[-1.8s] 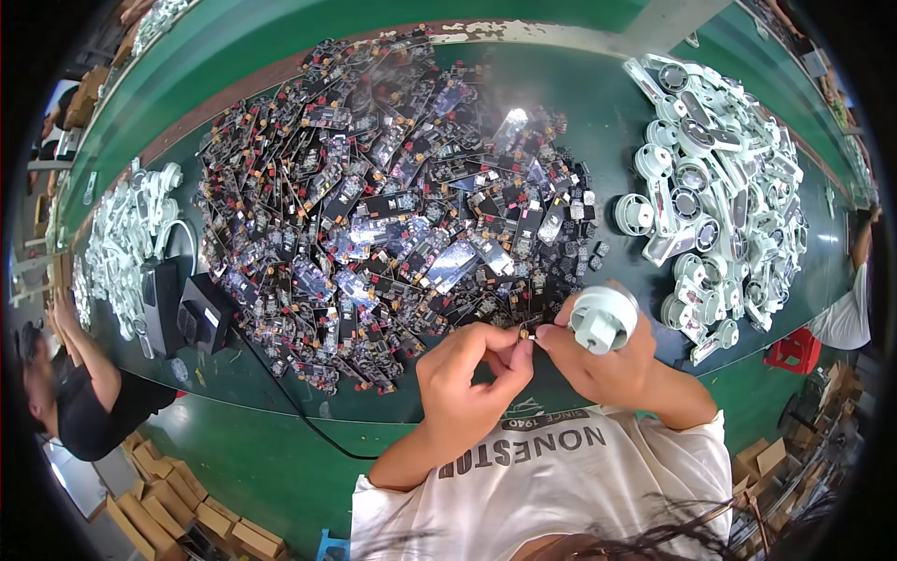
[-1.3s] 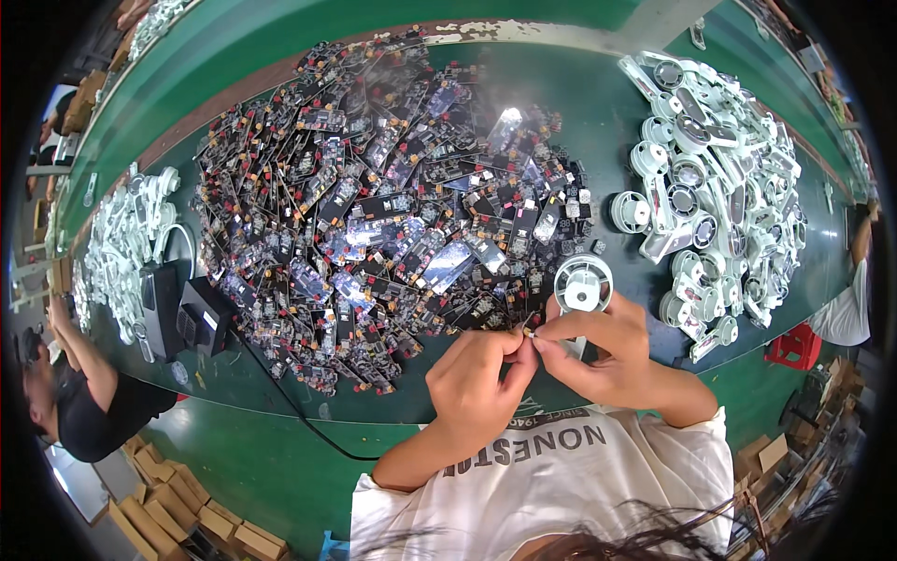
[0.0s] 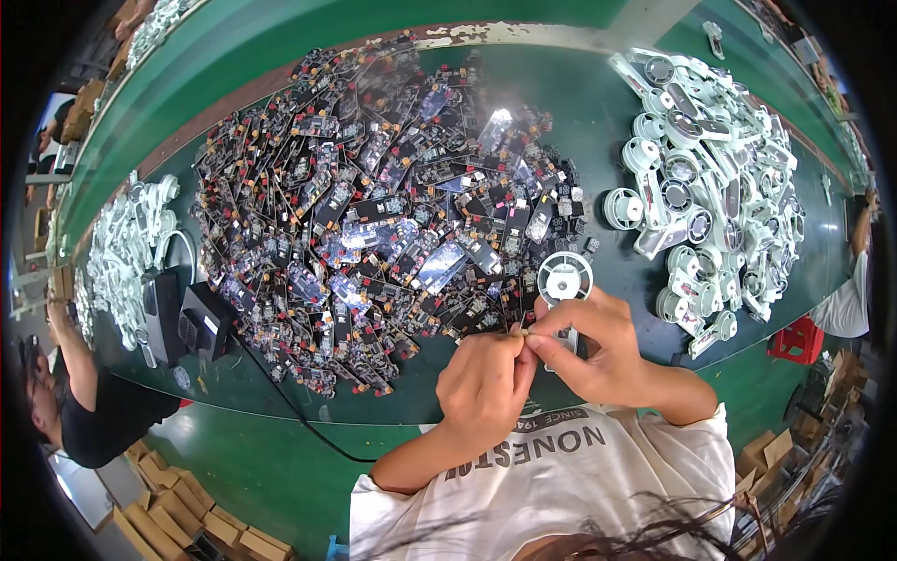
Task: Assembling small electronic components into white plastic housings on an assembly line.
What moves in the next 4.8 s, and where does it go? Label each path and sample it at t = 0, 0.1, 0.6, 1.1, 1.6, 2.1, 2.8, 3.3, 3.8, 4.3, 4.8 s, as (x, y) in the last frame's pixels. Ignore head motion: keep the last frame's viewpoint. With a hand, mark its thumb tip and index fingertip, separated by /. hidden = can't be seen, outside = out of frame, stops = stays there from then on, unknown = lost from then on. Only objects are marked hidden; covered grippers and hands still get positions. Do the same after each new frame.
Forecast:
white plastic fan housing: (563, 286) (563, 287) (538, 330) (510, 320) (509, 313) (494, 306) (503, 307) (503, 309) (532, 312) (511, 316) (519, 321)
small circuit board with wires: (520, 331) (519, 332) (508, 422) (509, 403) (508, 397) (506, 395) (521, 396) (534, 377) (543, 367) (520, 362) (525, 364)
tiny black switch cap: hidden hidden hidden (587, 241) (595, 294) (525, 332) hidden hidden hidden hidden hidden
left hand: (519, 342)/(515, 341) (520, 343)/(515, 343) (510, 396)/(509, 388) (508, 380)/(489, 389) (508, 373)/(492, 381) (508, 370)/(491, 378) (512, 371)/(503, 378) (512, 370)/(503, 364) (522, 378)/(506, 307) (518, 358)/(493, 300) (530, 365)/(505, 315)
right hand: (535, 339)/(538, 335) (535, 339)/(537, 334) (531, 409)/(491, 354) (617, 264)/(605, 244) (600, 297)/(614, 291) (543, 350)/(535, 332) (538, 350)/(524, 333) (534, 355)/(523, 334) (546, 347)/(542, 329) (547, 347)/(539, 331) (554, 366)/(541, 338)

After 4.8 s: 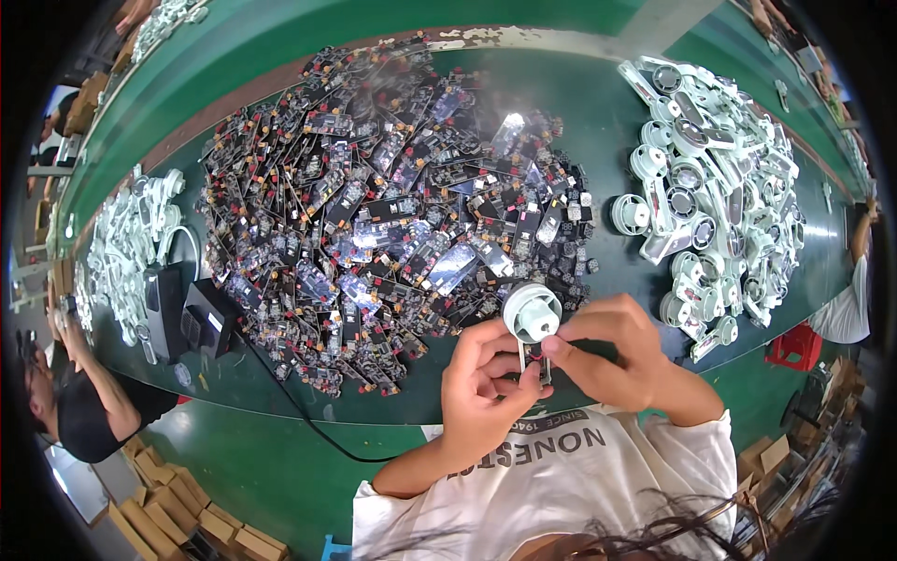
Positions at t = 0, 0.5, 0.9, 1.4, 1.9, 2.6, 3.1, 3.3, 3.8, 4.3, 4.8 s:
white plastic fan housing: (531, 323) (543, 299) outside (627, 8) stops
small circuit board with wires: (535, 365) (559, 353) (567, 10) (615, 12) (615, 12) hidden hidden hidden hidden hidden hidden
white plastic fan housing: (719, 334) (719, 334) (719, 334) (719, 334) (732, 339) (609, 302) (611, 306) (604, 302) (592, 283) (598, 292) (606, 296)
small circuit board with wires: hidden hidden hidden hidden (472, 358) (518, 347) (518, 320) (531, 327) (538, 330) (537, 337) (542, 336)
left hand: (538, 367)/(514, 317) (549, 396)/(495, 288) (497, 353)/(506, 337) (481, 337)/(478, 317) (485, 355)/(464, 357) (550, 350)/(552, 334) (542, 334)/(537, 322) (540, 333)/(539, 325) (527, 350)/(537, 329) (535, 342)/(523, 335) (545, 342)/(532, 344)
right hand: (561, 367)/(551, 340) (559, 343)/(557, 329) (571, 4)/(579, 13) (740, 337)/(748, 332) (726, 340)/(749, 323) (592, 321)/(631, 267) (579, 334)/(541, 320) (577, 330)/(539, 312) (559, 333)/(557, 321) (546, 345)/(552, 331) (551, 345)/(557, 334)

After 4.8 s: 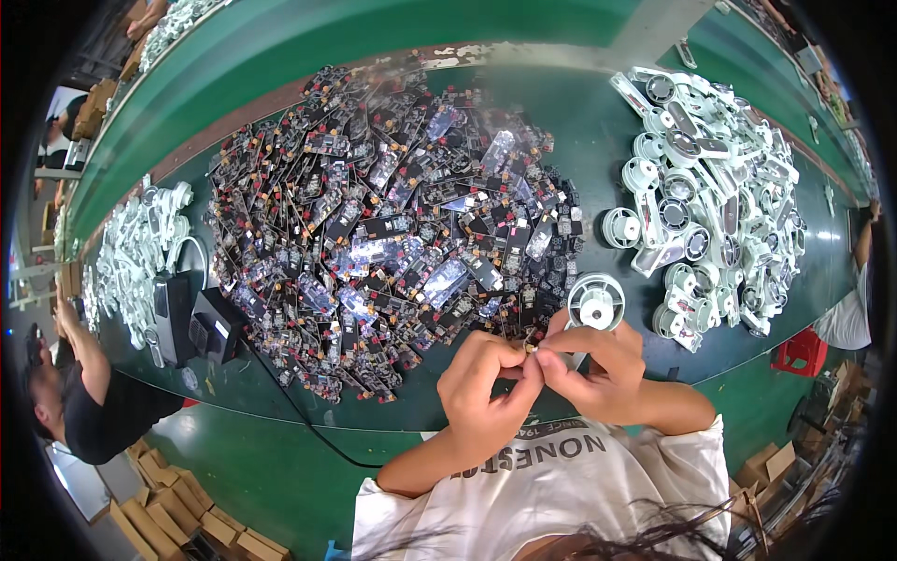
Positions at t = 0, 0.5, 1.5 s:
white plastic fan housing: (593, 309) (587, 308) (533, 340)
small circuit board with wires: (530, 348) (528, 348) (518, 406)
left hand: (534, 353)/(520, 355) (525, 355)/(521, 358) (522, 405)/(503, 413)
right hand: (539, 356)/(544, 346) (539, 357)/(543, 346) (609, 297)/(601, 244)

